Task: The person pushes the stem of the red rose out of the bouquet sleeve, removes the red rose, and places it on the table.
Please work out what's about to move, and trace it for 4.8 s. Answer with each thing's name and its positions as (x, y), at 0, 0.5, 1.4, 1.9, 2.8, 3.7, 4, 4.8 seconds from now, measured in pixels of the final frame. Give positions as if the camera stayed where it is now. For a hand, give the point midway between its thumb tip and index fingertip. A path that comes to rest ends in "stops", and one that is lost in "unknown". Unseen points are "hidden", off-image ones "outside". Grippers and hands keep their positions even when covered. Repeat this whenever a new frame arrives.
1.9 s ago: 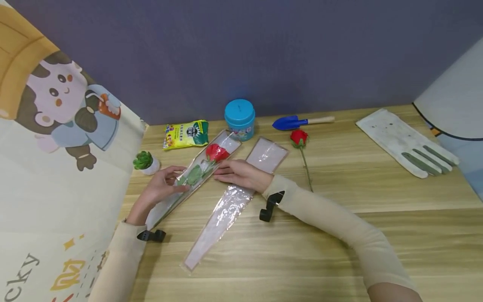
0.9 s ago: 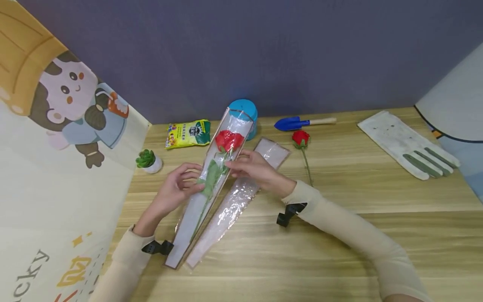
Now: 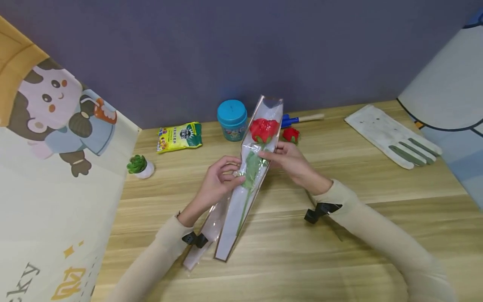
red rose with leafy stem: (254, 164) (270, 159) (294, 132) (295, 132) (291, 136) (288, 132) (291, 130) (313, 112)
clear and white bouquet sleeve: (250, 173) (265, 168) (292, 137) (292, 139) (288, 147) (278, 153) (280, 154) (295, 140)
left hand: (244, 171) (262, 179) (269, 188) (275, 191) (272, 193) (269, 187) (271, 187) (271, 192)
right hand: (263, 150) (279, 144) (307, 109) (309, 108) (300, 120) (289, 136) (289, 136) (310, 116)

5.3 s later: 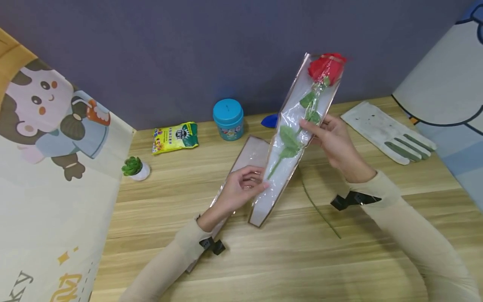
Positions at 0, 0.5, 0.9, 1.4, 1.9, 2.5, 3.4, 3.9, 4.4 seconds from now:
red rose with leafy stem: (306, 116) (298, 127) (297, 128) (301, 130) (300, 132) (301, 133) (295, 135) (296, 134) (300, 131)
clear and white bouquet sleeve: (291, 140) (286, 150) (286, 152) (289, 158) (288, 159) (288, 161) (283, 166) stops
left hand: (269, 181) (272, 179) (274, 182) (276, 187) (276, 188) stops
right hand: (305, 119) (298, 129) (301, 124) (308, 116) (304, 120) (304, 124) (295, 137) (293, 140) (297, 134)

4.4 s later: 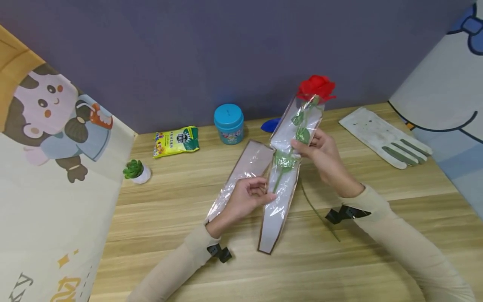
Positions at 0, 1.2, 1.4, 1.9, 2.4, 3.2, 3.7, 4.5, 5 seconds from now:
red rose with leafy stem: (300, 134) (300, 132) (297, 135) (294, 138) (297, 138) (298, 137) (297, 142) (293, 141) (290, 140)
clear and white bouquet sleeve: (285, 170) (281, 172) (279, 175) (279, 179) (282, 179) (284, 180) (283, 186) (277, 188) (275, 188)
right hand: (296, 137) (297, 134) (295, 136) (298, 132) (306, 121) (304, 120) (298, 132) (290, 142) (284, 148)

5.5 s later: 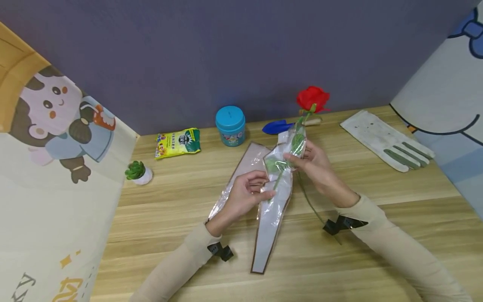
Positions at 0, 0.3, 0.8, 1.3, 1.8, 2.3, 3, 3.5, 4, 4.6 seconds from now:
red rose with leafy stem: (295, 143) (302, 137) (314, 131) (308, 134) (303, 140) (298, 140) (303, 142) (315, 129) (349, 103) (381, 106)
clear and white bouquet sleeve: (276, 190) (281, 190) (286, 190) (282, 196) (280, 200) (277, 201) (279, 205) (273, 206) (261, 212) (239, 211)
left hand: (275, 187) (278, 192) (281, 192) (277, 186) (277, 186) (274, 188) (275, 192) (268, 195) (257, 198) (237, 196)
right hand: (289, 149) (295, 142) (304, 133) (299, 140) (300, 143) (320, 122) (318, 119) (333, 106) (379, 78) (412, 81)

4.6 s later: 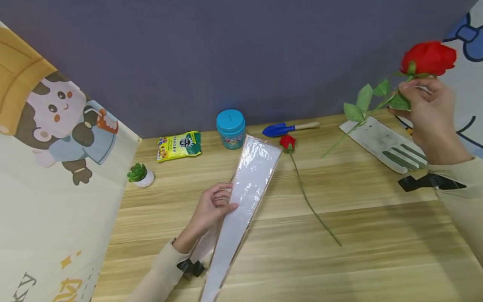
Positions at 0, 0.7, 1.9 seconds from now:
red rose with leafy stem: (378, 107) (354, 157) (323, 177)
clear and white bouquet sleeve: (239, 212) (223, 224) (220, 224)
left hand: (237, 198) (219, 202) (209, 202)
right hand: (408, 83) (365, 136) (324, 159)

